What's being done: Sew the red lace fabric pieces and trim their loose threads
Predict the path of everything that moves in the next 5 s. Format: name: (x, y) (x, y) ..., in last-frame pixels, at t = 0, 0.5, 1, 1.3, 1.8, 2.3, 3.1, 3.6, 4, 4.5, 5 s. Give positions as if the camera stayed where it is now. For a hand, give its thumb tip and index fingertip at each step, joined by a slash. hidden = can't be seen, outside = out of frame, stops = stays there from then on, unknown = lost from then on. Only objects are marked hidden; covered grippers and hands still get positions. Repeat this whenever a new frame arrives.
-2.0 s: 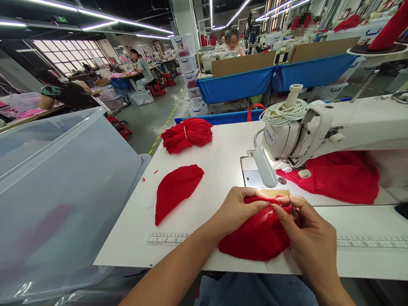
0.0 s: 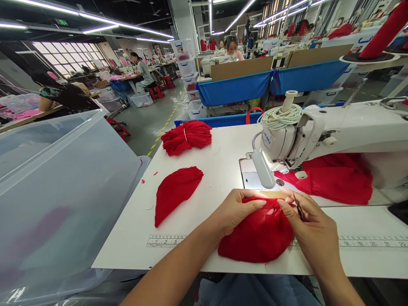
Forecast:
red lace fabric piece: (258, 232) (262, 231) (265, 231) (273, 219) (267, 227) (260, 235) (258, 239) (258, 242) (262, 242) (258, 244) (254, 247)
thread snips with red handles: (299, 208) (305, 204) (299, 209) (299, 208) (299, 208) (299, 208) (297, 218) (295, 228) (313, 217) (293, 217) (303, 218)
left hand: (274, 203)/(274, 203) (262, 205)/(268, 210) (254, 204)/(261, 206) (270, 218)/(271, 216) unknown

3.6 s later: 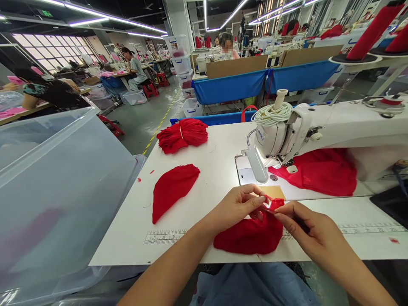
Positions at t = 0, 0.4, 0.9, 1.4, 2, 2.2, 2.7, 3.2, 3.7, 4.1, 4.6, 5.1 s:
red lace fabric piece: (252, 233) (256, 232) (252, 236) (248, 237) (248, 242) (247, 239) (255, 236) (251, 234) (253, 227) (255, 229) (249, 226) (250, 227)
thread snips with red handles: (286, 218) (301, 207) (287, 210) (294, 209) (284, 214) (283, 206) (300, 210) (298, 212) (302, 211) (301, 214) (281, 213) (270, 206)
thin red fabric strip: hidden (267, 196) (264, 196) (260, 196) (259, 198) (255, 187) (219, 165) stops
left hand: (274, 197)/(267, 204) (274, 194)/(264, 202) (261, 186)/(256, 197) (258, 180)/(252, 191) (264, 185)/(259, 195) (249, 173)/(247, 184) (256, 211)/(247, 207) (267, 205)/(264, 208) (249, 200)/(256, 202) (268, 205)/(269, 207) (252, 185)/(249, 193) (256, 186)/(252, 195)
right hand: (277, 215)/(274, 219) (287, 207)/(283, 195) (267, 210)/(265, 210) (283, 206)/(273, 201) (272, 212)/(267, 218) (282, 208)/(272, 206) (285, 204)/(278, 201) (272, 201)/(270, 207) (279, 202)/(277, 209) (279, 207)/(275, 211) (265, 203)/(263, 204) (271, 205)/(265, 198)

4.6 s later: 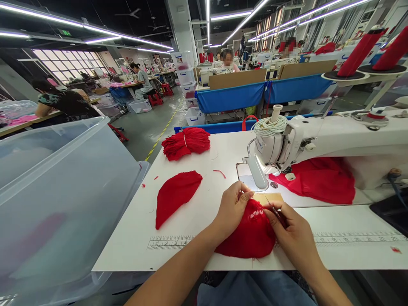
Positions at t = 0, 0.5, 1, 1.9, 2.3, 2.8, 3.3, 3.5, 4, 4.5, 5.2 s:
red lace fabric piece: (251, 232) (252, 233) (245, 225) (248, 232) (252, 238) (279, 267) (280, 249) (273, 259) (278, 224) (275, 234) (268, 231)
thread snips with red handles: (277, 214) (267, 208) (314, 220) (383, 263) stops
left hand: (252, 191)/(250, 199) (257, 192)/(253, 201) (216, 173)/(221, 172) (222, 219)/(223, 220) (244, 205)/(243, 208) (288, 265)/(273, 255) (269, 217)/(269, 227) (266, 217)/(268, 216) (279, 224)/(278, 204) (274, 217)/(274, 204) (266, 211)/(268, 203)
right hand: (266, 209)/(264, 210) (271, 211)/(266, 204) (310, 220)/(307, 211) (276, 204)/(270, 197) (284, 213)/(282, 215) (285, 237)/(282, 244) (307, 214)/(304, 206) (289, 236)/(282, 233) (269, 228)/(267, 223) (278, 225)/(274, 228) (273, 233)/(269, 230)

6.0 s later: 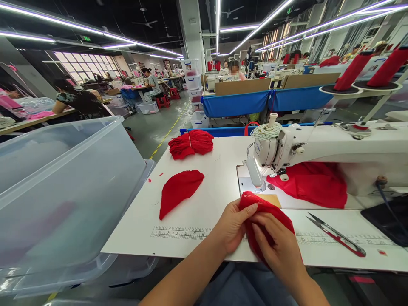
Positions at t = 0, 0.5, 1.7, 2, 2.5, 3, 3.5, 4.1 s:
red lace fabric piece: (265, 218) (266, 222) (266, 220) (266, 219) (267, 222) (280, 215) (271, 218) (268, 223)
left hand: (261, 205)/(262, 203) (258, 188)/(258, 192) (254, 184)/(255, 192) (253, 183)/(252, 192) (254, 190)/(258, 195) (255, 191)/(259, 202) (265, 205)/(266, 207) (267, 207)/(253, 215)
right hand: (255, 226)/(247, 221) (280, 201)/(277, 203) (281, 201)/(280, 209) (284, 201)/(286, 208) (284, 200)/(283, 206) (256, 212)/(255, 209) (265, 210)/(263, 213) (270, 209)/(266, 213)

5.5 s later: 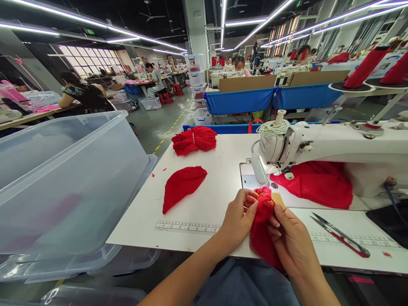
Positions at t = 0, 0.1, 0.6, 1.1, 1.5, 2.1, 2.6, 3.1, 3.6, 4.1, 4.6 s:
red lace fabric piece: (263, 228) (264, 230) (262, 228) (266, 229) (267, 230) (250, 252) (250, 238) (252, 243) (253, 241) (255, 247) (253, 243)
left hand: (258, 203)/(259, 201) (261, 209)/(257, 204) (262, 205)/(270, 208) (260, 196)/(258, 202) (269, 211)/(266, 203) (266, 199)/(261, 210) (258, 200)/(252, 202) (254, 186)/(258, 201) (246, 186)/(244, 191) (271, 215)/(266, 213) (275, 207)/(267, 209)
right hand: (272, 205)/(275, 215) (274, 204)/(276, 212) (272, 199)/(273, 205) (271, 195)/(268, 201) (274, 197)/(270, 205) (269, 207)/(259, 196) (269, 209)/(266, 204) (274, 218)/(269, 218) (276, 215)/(274, 216) (269, 214)/(266, 210) (267, 225)/(260, 216)

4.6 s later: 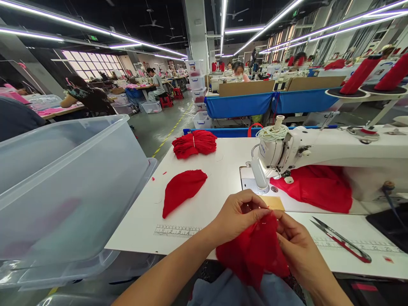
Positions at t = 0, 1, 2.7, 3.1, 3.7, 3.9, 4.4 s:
red lace fabric piece: (254, 247) (247, 252) hidden (263, 228) (258, 249) (260, 248) (264, 253)
left hand: (276, 211)/(267, 213) (269, 234)/(243, 220) unknown
right hand: (268, 229)/(261, 220) (256, 243)/(259, 246) unknown

